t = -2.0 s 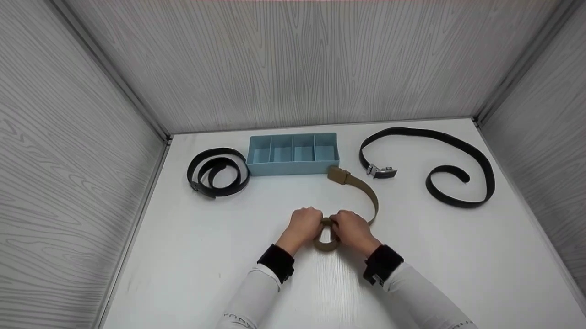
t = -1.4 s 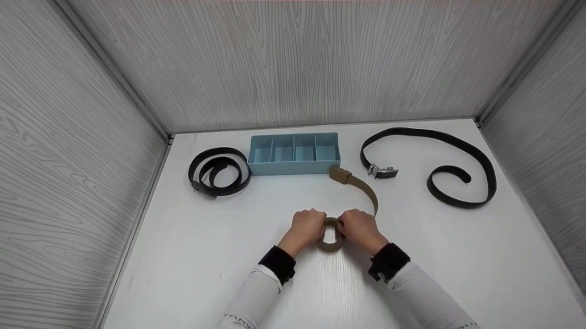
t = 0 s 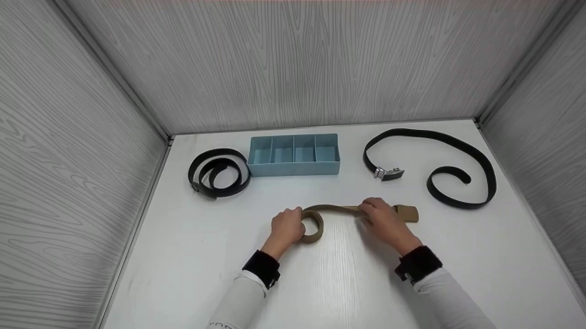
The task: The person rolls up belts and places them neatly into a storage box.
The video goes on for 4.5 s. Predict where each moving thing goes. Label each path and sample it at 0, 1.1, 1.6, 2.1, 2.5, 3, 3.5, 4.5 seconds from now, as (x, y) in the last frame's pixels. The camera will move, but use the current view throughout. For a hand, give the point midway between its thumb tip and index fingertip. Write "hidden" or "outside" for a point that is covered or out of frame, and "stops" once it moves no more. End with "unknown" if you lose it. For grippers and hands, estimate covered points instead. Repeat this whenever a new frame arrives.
tan canvas belt: (320, 220) (329, 229) stops
left hand: (295, 217) (313, 214) (314, 215) (317, 219) (316, 221) (310, 217) (312, 215) (317, 215)
right hand: (356, 209) (327, 213) (330, 215) (331, 222) (347, 209) (350, 218) (339, 223) (342, 217)

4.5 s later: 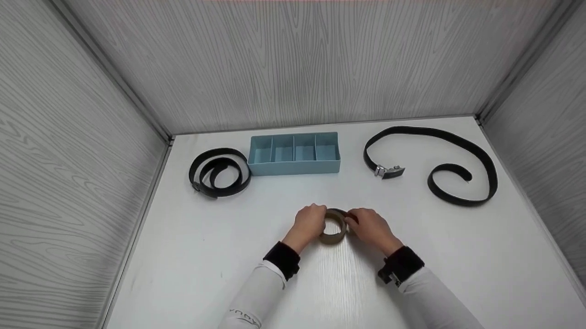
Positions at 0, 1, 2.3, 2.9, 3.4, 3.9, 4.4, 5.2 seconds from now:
tan canvas belt: (334, 227) (334, 225) (332, 222) (313, 208) (302, 195) (301, 194) (289, 183) (286, 158)
blue four-compartment storage box: (294, 154) (294, 154) (294, 154) (294, 154) (294, 154) (295, 155) (311, 162) (320, 169)
left hand: (318, 213) (318, 215) (325, 207) (303, 197) (291, 187) (291, 184) (279, 173) (278, 149)
right hand: (342, 215) (340, 216) (335, 208) (328, 177) (334, 169) (333, 168) (349, 178) (357, 186)

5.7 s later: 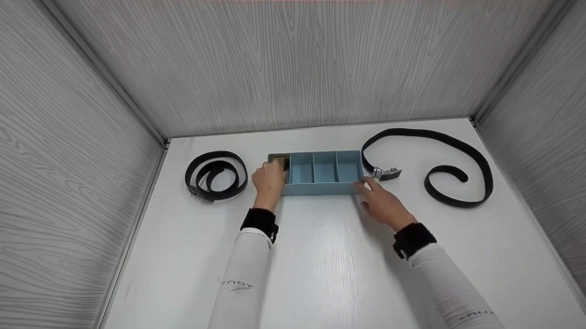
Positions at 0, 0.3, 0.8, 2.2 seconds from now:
left hand: (278, 165) (277, 167) (288, 177) (271, 167)

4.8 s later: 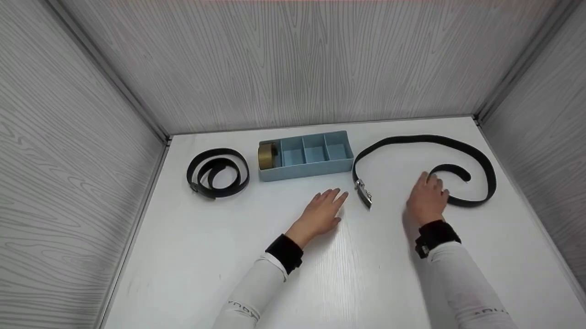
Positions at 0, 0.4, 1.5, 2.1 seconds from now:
black belt with silver buckle: (467, 149) (459, 157) (426, 192) hidden
left hand: (338, 201) (342, 208) (303, 206) unknown
right hand: (415, 179) (401, 199) (331, 228) unknown

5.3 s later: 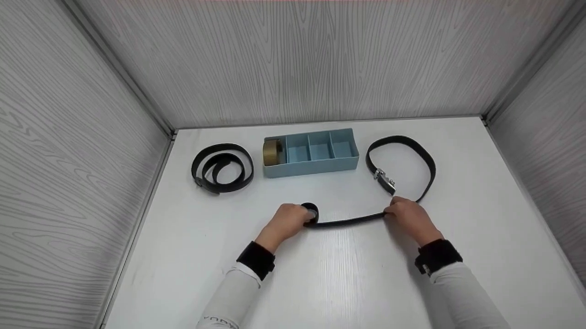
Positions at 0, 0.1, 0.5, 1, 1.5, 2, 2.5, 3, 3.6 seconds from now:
black belt with silver buckle: (379, 216) (380, 216) (379, 214) (396, 210) (395, 216) (393, 208) (393, 210) (387, 213) (380, 212)
left hand: (303, 216) (304, 218) (305, 223) (306, 218) (314, 221) (316, 218) (310, 210) stops
right hand: (381, 210) (381, 210) (380, 209) (350, 216) (327, 224) (327, 221) (322, 221) (325, 228) (320, 228)

